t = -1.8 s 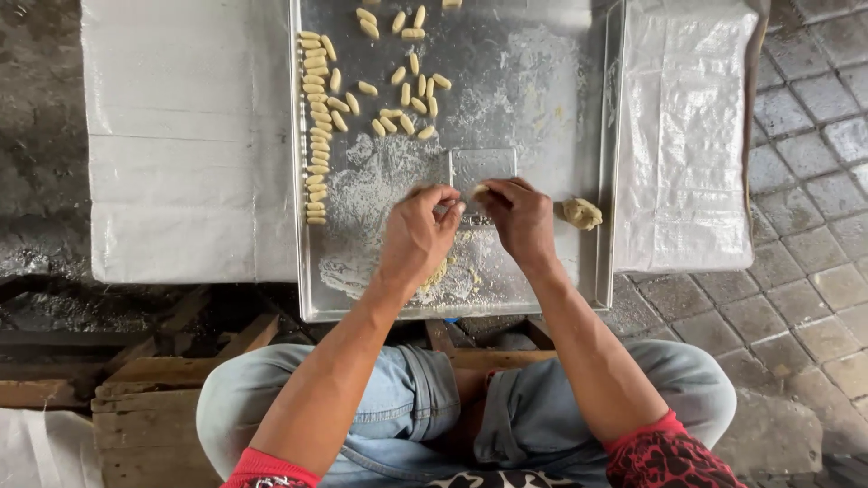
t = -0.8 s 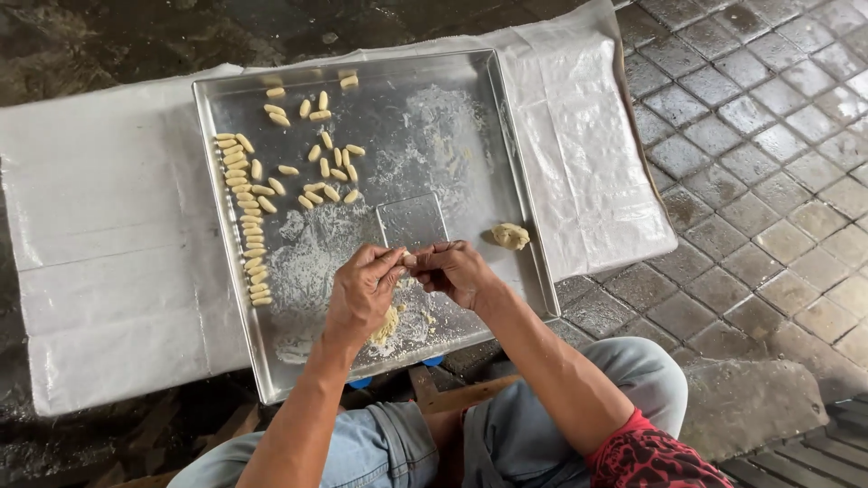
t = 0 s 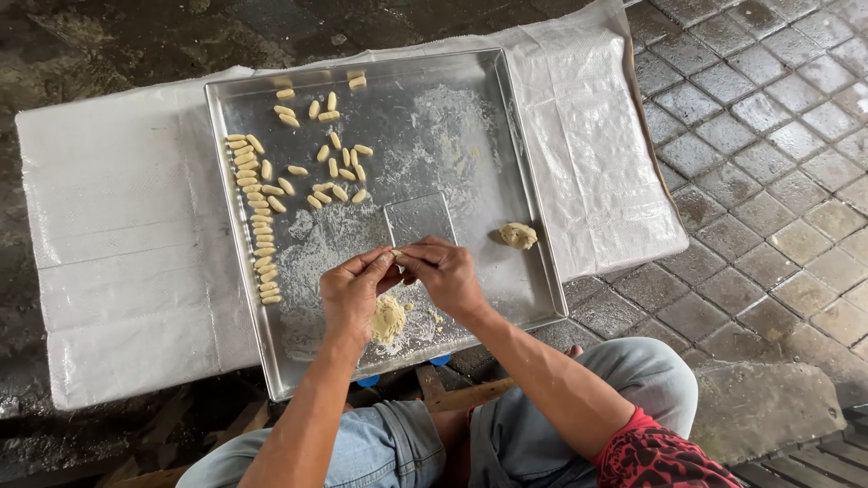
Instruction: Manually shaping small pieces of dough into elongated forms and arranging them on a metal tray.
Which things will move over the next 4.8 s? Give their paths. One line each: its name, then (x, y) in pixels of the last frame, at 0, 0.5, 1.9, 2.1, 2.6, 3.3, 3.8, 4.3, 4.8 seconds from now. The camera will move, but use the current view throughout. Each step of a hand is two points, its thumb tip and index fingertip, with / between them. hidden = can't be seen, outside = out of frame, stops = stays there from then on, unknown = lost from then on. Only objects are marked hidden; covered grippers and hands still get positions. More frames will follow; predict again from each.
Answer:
left hand: (386, 256)/(384, 251) (390, 256)/(380, 246) (391, 254)/(391, 253) (389, 250)/(395, 257) (393, 261)/(392, 249) (388, 247)/(392, 247) (393, 253)/(394, 251) (395, 272)/(382, 242) (399, 259)/(382, 221)
right hand: (401, 258)/(397, 248) (397, 261)/(397, 247) (399, 262)/(401, 247) (390, 265)/(393, 245) (399, 254)/(397, 244) (390, 260)/(395, 250) (384, 268)/(389, 252) (390, 284)/(381, 261) (407, 236)/(402, 237)

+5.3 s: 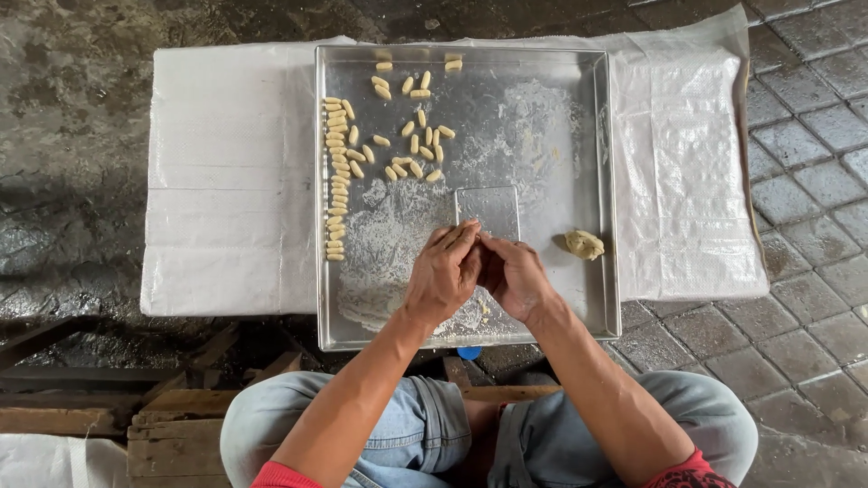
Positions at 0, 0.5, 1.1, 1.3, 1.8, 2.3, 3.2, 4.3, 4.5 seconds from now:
left hand: (483, 248)/(484, 228) (476, 239)/(492, 223) (481, 247)/(478, 232) (491, 251)/(490, 234) (479, 242)/(481, 228) (476, 253)/(483, 209) (468, 245)/(477, 221) (466, 251)/(482, 222) (465, 257)/(474, 230)
right hand: (485, 234)/(472, 244) (485, 232)/(476, 239) (482, 235)/(469, 245) (486, 231)/(475, 242) (471, 235)/(460, 238) (490, 216)/(482, 220) (484, 226)/(474, 223) (475, 233)/(471, 242) (467, 237)/(467, 242)

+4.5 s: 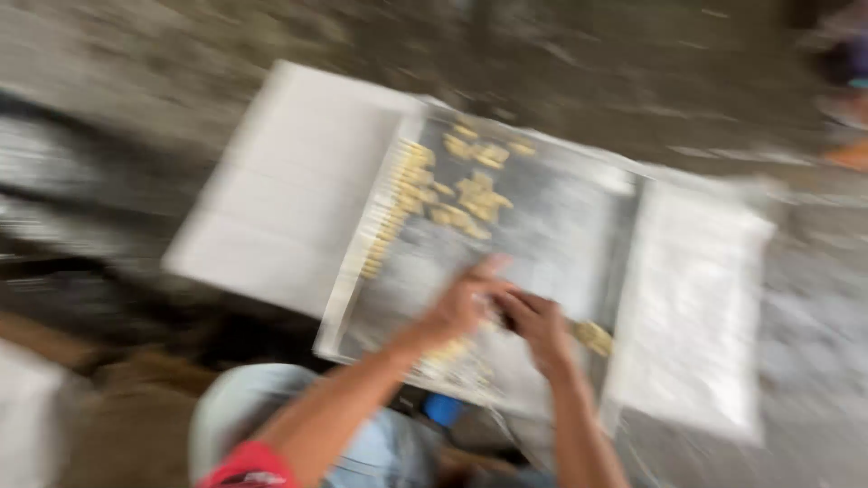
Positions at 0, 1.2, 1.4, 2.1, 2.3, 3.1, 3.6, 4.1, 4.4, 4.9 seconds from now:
small elongated dough piece: hidden (509, 291) (509, 287) (507, 284) (506, 284) (506, 284) (508, 288) (509, 291) (525, 243) (550, 164)
left hand: (499, 310)/(513, 289) (516, 304)/(529, 291) (517, 296)/(533, 288) (521, 293)/(519, 292) (515, 286)/(521, 286) (516, 285)/(519, 283) (518, 285)/(524, 288) (509, 282)/(516, 278) (492, 287)/(495, 282) (462, 327)/(468, 322)
right hand: (502, 294)/(499, 300) (523, 304)/(510, 302) (519, 303)/(506, 301) (512, 301)/(505, 302) (511, 299)/(504, 302) (515, 297)/(506, 305) (512, 302)/(505, 304) (507, 301)/(508, 297) (515, 306)/(519, 304) (540, 292)/(539, 285)

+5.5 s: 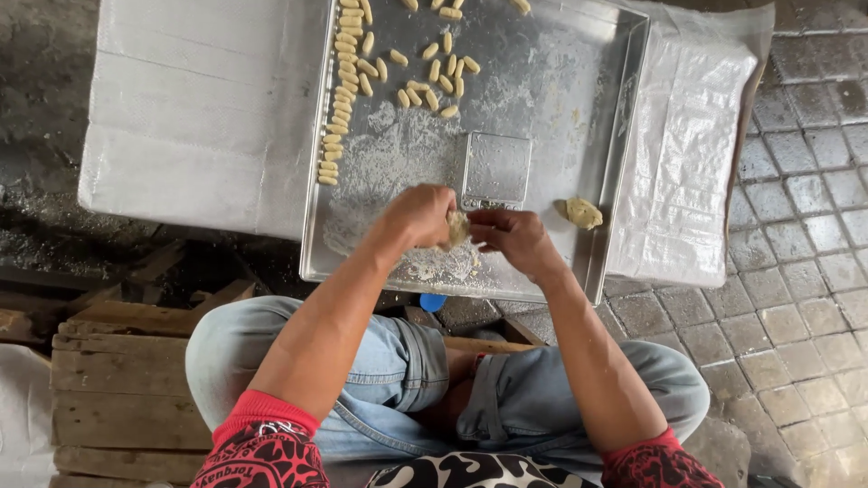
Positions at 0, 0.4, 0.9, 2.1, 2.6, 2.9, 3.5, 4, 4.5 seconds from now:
left hand: (440, 253)/(443, 225) (447, 247)/(447, 220) (451, 241)/(445, 222) (474, 203)/(480, 182) (480, 189)/(479, 179) (479, 177)/(477, 182) (486, 182)/(480, 182) (490, 185)/(481, 176) (475, 184)/(470, 183)
right hand: (469, 231)/(470, 216) (458, 236)/(465, 216) (475, 213)/(481, 208) (474, 195)/(481, 193) (484, 200)/(487, 191) (481, 191)/(487, 179) (491, 195)/(493, 187) (487, 196)/(493, 184) (478, 199)/(487, 181)

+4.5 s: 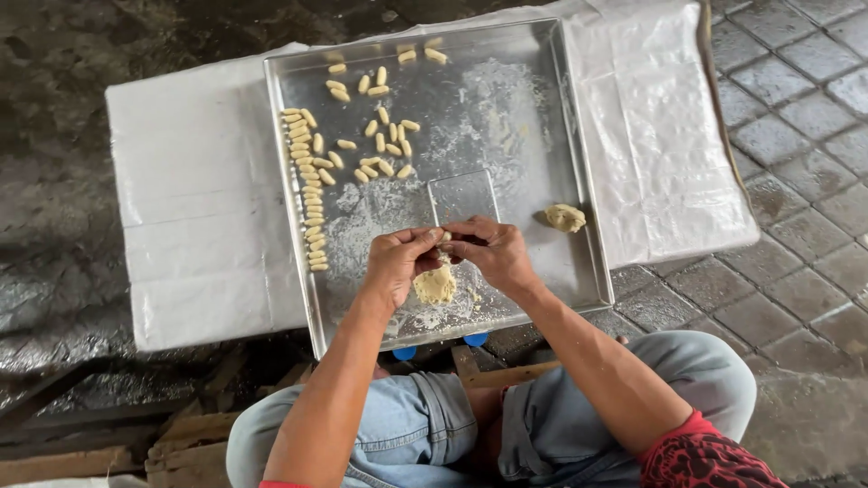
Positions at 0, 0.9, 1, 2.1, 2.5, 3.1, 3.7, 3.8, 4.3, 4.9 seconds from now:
left hand: (440, 232)/(438, 232) (448, 236)/(447, 233) (449, 237)/(448, 235) (444, 241)/(435, 220) (442, 230)/(447, 227) (446, 238)/(426, 211) (455, 236)/(455, 210) (468, 240)/(469, 220) (434, 229)/(435, 224) (448, 238)/(464, 248)
right hand: (442, 247)/(447, 228) (467, 238)/(464, 232) (468, 239)/(466, 233) (451, 234)/(454, 223) (452, 234)/(454, 224) (436, 251)/(431, 228) (459, 234)/(449, 235) (467, 231)/(458, 240) (437, 239)/(440, 214) (435, 248)/(433, 236)

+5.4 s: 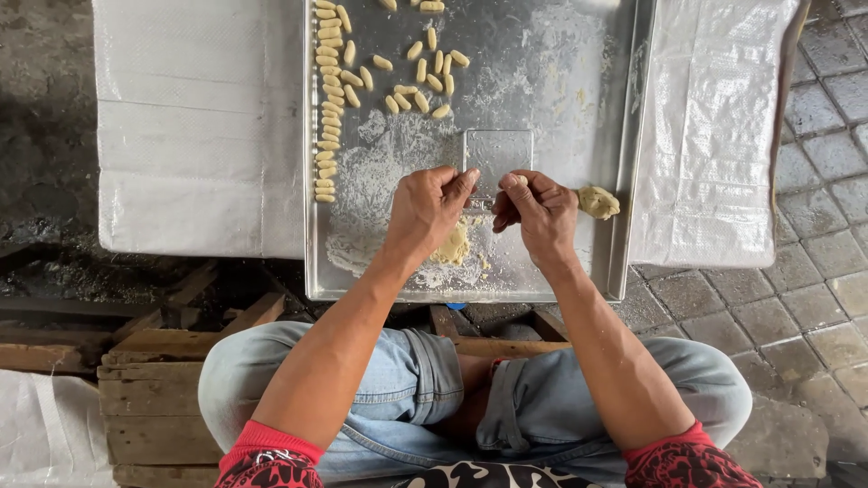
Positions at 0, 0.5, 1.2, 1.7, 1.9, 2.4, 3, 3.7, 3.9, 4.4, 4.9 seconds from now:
small dough piece: (521, 180) hidden hidden (489, 193) hidden hidden hidden hidden hidden hidden hidden
left hand: (472, 178)/(468, 208) (496, 199)/(498, 177) (489, 185)/(497, 190) (485, 181)/(491, 193) (490, 181)/(485, 207) (492, 188)/(490, 172) (479, 186)/(480, 190) (517, 238)/(524, 232) (502, 200)/(547, 205) (499, 200)/(526, 162) (551, 246)/(566, 197)
right hand: (506, 175)/(501, 185) (505, 181)/(483, 201) (495, 182)/(492, 174) (500, 178)/(494, 173) (493, 181)/(490, 175) (475, 200)/(482, 184) (475, 209)/(483, 186) (517, 186)/(488, 159) (497, 224)/(499, 152) (530, 223)/(532, 140) (554, 223)/(561, 139)

